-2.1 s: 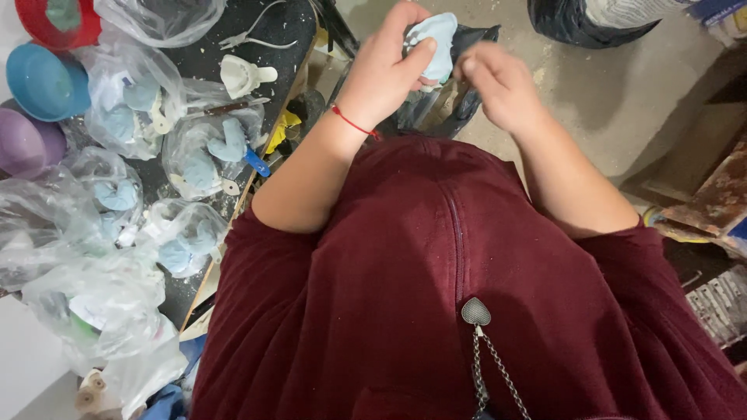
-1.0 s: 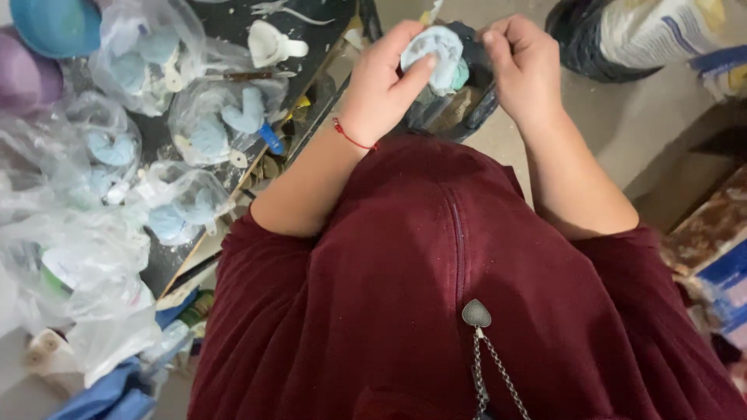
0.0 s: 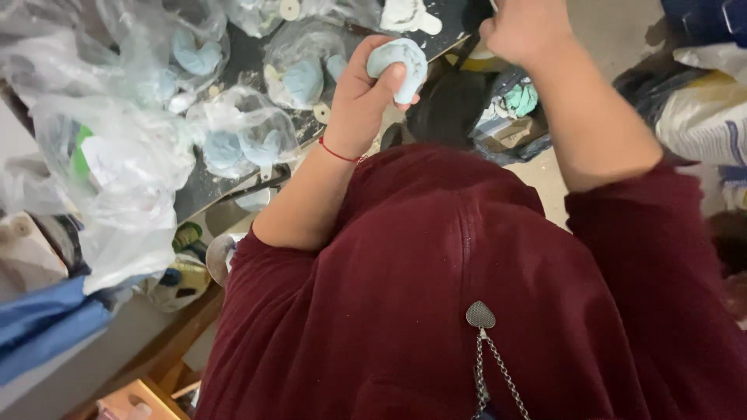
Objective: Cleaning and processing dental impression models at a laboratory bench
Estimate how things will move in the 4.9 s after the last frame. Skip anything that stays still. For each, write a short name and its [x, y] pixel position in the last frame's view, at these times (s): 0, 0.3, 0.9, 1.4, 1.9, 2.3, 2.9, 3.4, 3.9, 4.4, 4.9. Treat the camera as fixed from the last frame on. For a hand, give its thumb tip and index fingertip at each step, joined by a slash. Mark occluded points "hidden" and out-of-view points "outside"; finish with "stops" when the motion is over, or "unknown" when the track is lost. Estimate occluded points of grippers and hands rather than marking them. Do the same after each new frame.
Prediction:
light blue dental cast: [399, 65] [496, 68] [623, 107] [620, 110] [613, 119] [604, 127] [585, 135] [570, 135] [595, 122] [586, 140] [510, 83]
metal plaster nippers: [529, 68] [559, 100] [633, 164] [637, 157] [638, 157] [632, 159] [617, 155] [604, 156] [641, 142] [664, 142] [566, 60]
left hand: [402, 67]/[401, 50] [500, 70]/[506, 51] [632, 109]/[634, 89] [632, 114]/[635, 98] [619, 118]/[628, 106] [611, 128]/[622, 115] [589, 143]/[583, 137] [571, 140]/[564, 135] [604, 123]/[620, 123] [593, 140]/[605, 129] [509, 92]/[520, 67]

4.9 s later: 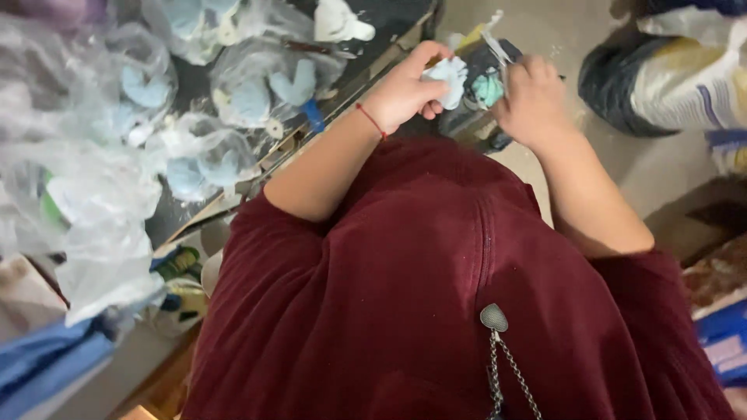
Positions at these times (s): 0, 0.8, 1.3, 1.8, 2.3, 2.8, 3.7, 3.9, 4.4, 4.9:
light blue dental cast: [446, 81] outside stops
metal plaster nippers: [500, 51] outside stops
white perforated impression tray: [340, 21] [340, 21] [285, 32] [228, 74] [233, 58] [327, 44] [327, 70] [306, 59] [304, 57] [299, 49]
plaster knife with brown handle: [313, 48] [313, 48] [309, 47] [305, 46] [329, 17] [387, 31] [350, 69] [335, 62] [330, 54] hidden
white plaster dental cast: [334, 19] [334, 19] [280, 26] [222, 65] [227, 50] [327, 36] [326, 66] [304, 52] [308, 43] [316, 35]
left hand: [446, 89]/[453, 64] [283, 13]/[274, 5] [269, 34]/[271, 2] [187, 57]/[217, 42] [196, 39]/[225, 25] [310, 16]/[347, 11] [328, 51]/[337, 70] [291, 28]/[321, 37] [266, 11]/[315, 18] [243, 11]/[304, 5]
right hand: [503, 101]/[511, 79] [350, 38]/outside [270, 59]/outside [316, 54]/[311, 42] [335, 27]/[338, 24] [391, 35]/[398, 27] [351, 67]/[382, 82] [337, 59]/[364, 75] [301, 56]/[343, 63] [310, 45]/[360, 63]

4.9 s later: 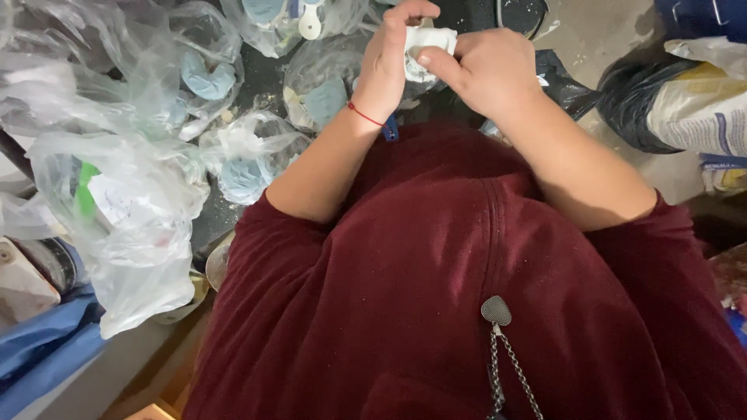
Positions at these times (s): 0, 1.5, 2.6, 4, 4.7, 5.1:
white perforated impression tray: [420, 63] [405, 25] [405, 42] stops
white plaster dental cast: [432, 47] [456, 39] [456, 39] outside [465, 23] [448, 23]
left hand: [389, 22]/[436, 16] [404, 33]/outside outside outside [464, 18]/[469, 14] [445, 26]/[451, 13]
right hand: [421, 56]/[462, 77] [481, 47]/[521, 65] [465, 25]/[448, 9] [476, 5]/outside [472, 6]/outside outside

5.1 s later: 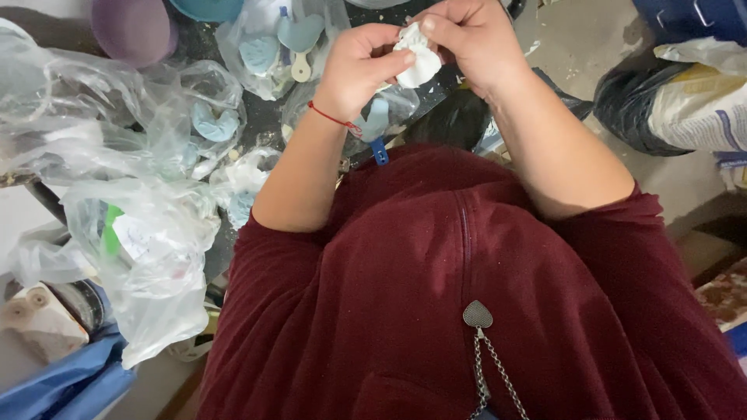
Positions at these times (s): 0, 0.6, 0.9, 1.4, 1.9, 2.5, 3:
white plaster dental cast: [417, 56] [392, 53] [370, 47] [376, 49] [378, 56] [378, 28] hidden
small white plaster fragment: hidden hidden [407, 21] [399, 41] [410, 59] [431, 64] [514, 110]
left hand: [414, 59]/[419, 47] [382, 62]/[385, 58] [364, 49]/[381, 41] [394, 45]/[403, 25] [402, 57]/[408, 49] [401, 24]/[406, 19] [432, 33]/[435, 27]
right hand: [421, 22]/[411, 27] [404, 20]/[399, 29] [416, 9]/[412, 27] [410, 20]/[404, 48] [411, 43]/[409, 68] [445, 50]/[444, 73] [525, 101]/[521, 115]

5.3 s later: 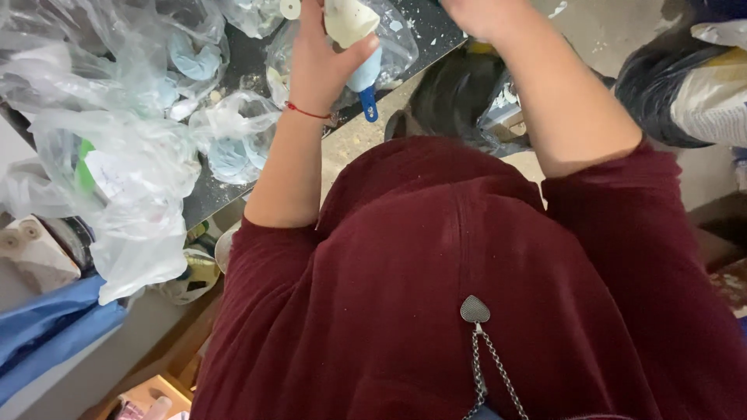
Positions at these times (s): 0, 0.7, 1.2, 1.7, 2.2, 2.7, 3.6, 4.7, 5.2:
white perforated impression tray: [349, 21] [350, 13] [580, 82] [629, 184] [620, 191] [631, 181] [651, 166] [608, 125] [625, 136]
plaster knife with brown handle: hidden [521, 89] [659, 117] [672, 169] [650, 179] [672, 181] [716, 175] [626, 154] [651, 151]
white alginate impression: hidden hidden hidden hidden hidden [627, 175] hidden [604, 124] [622, 134]
left hand: [373, 41]/outside [369, 25]/outside [569, 118]/[587, 46] [620, 176]/[624, 166] [612, 182]/[613, 173] [624, 178]/[628, 171] [640, 159]/[671, 144] [587, 129]/[620, 106] [639, 119]/[615, 126]
right hand: [446, 13]/[443, 9] [539, 106]/[532, 102] [615, 105]/[619, 112] [628, 164]/[651, 150] [622, 168]/[641, 163] [635, 157]/[634, 153] [697, 170]/[692, 190] [592, 150]/[616, 156] [613, 138]/[612, 154]

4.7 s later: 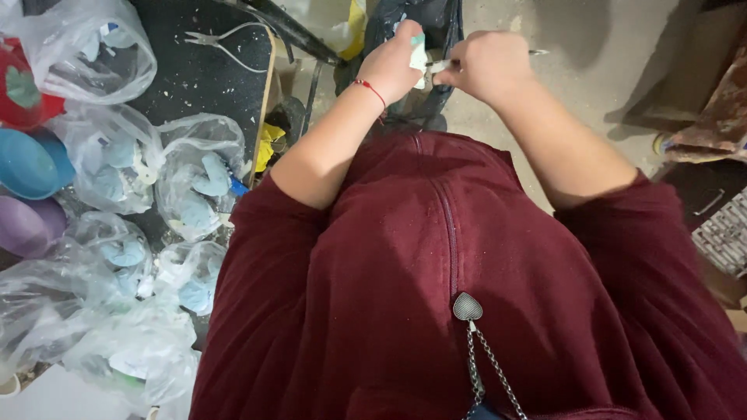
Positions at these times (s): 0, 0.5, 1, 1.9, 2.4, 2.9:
white perforated impression tray: [417, 57] [427, 59] [421, 47] [437, 44] [450, 14] [427, 52]
plaster knife with brown handle: [453, 64] [447, 57] [476, 40] [471, 43] [483, 17] [452, 23]
white alginate impression: [419, 56] [431, 55] [449, 39] hidden hidden hidden
left hand: [410, 71]/[418, 33] [426, 37]/[424, 52] [421, 52]/[431, 19] [434, 20]/[429, 25] [445, 26]/outside [420, 59]/[419, 60]
right hand: [435, 79]/[462, 65] [426, 65]/[440, 75] [450, 48]/[459, 51] [449, 8]/[456, 35] [452, 26]/[465, 18] [459, 41]/[433, 5]

